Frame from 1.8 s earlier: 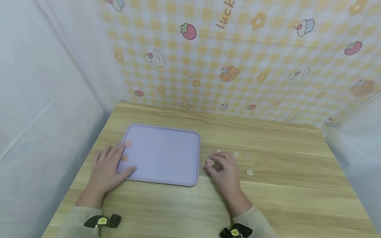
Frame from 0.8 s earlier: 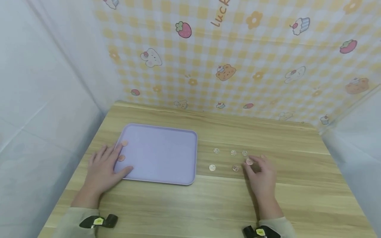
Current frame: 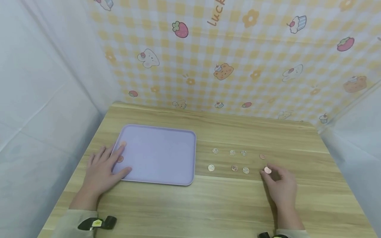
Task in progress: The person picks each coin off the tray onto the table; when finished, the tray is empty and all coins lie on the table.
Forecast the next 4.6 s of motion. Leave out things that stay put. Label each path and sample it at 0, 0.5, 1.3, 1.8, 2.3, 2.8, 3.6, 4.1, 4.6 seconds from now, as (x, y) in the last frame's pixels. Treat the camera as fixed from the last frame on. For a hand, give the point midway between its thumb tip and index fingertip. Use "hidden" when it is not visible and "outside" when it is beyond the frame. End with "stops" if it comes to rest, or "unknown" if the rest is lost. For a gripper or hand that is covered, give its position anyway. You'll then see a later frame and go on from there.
right hand: (264, 171) (261, 173) (260, 174) (260, 172) (247, 165) (225, 159) (186, 157) (166, 155) (152, 156)

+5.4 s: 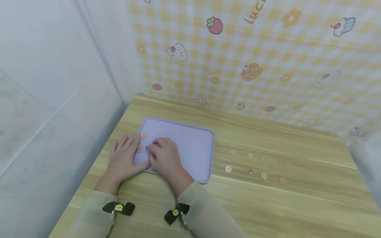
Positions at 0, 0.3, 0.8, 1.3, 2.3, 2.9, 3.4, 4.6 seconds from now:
copper coin: (141, 149) (141, 149) (147, 152) hidden hidden (157, 147) (170, 149) (219, 152)
right hand: (145, 151) (142, 152) (146, 153) (145, 154) (148, 153) (150, 147) (164, 149) (215, 151)

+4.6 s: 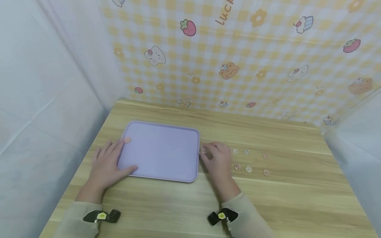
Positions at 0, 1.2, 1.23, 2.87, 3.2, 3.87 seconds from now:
copper coin: (204, 150) (284, 159) (284, 160) hidden hidden hidden
right hand: (200, 150) (281, 159) (282, 159) (281, 159) (281, 159) (281, 151)

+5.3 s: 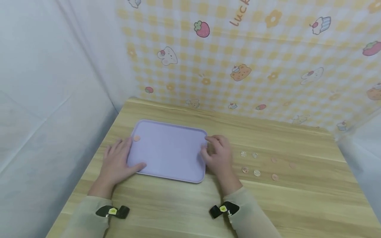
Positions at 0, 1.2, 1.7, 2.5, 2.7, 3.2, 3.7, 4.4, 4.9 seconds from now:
copper coin: (137, 138) (137, 138) (137, 138) (138, 144) (139, 145) (133, 152) hidden hidden (143, 149)
right hand: (203, 143) (165, 143) (141, 144) (136, 145) (136, 146) (132, 151) (130, 154) (132, 148) (138, 149)

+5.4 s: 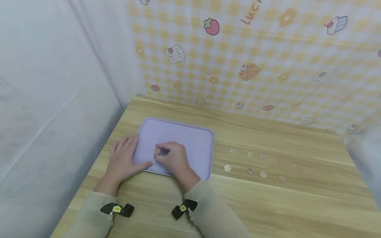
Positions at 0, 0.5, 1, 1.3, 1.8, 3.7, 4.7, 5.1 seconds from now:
copper coin: (157, 151) (168, 152) (182, 157) (188, 157) (197, 158) (277, 170) hidden hidden
right hand: (154, 150) (165, 152) (177, 158) (184, 158) (193, 159) (275, 170) (300, 180) (298, 182)

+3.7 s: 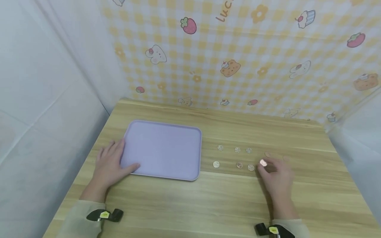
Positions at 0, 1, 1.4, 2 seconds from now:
right hand: (261, 163) (285, 172) stops

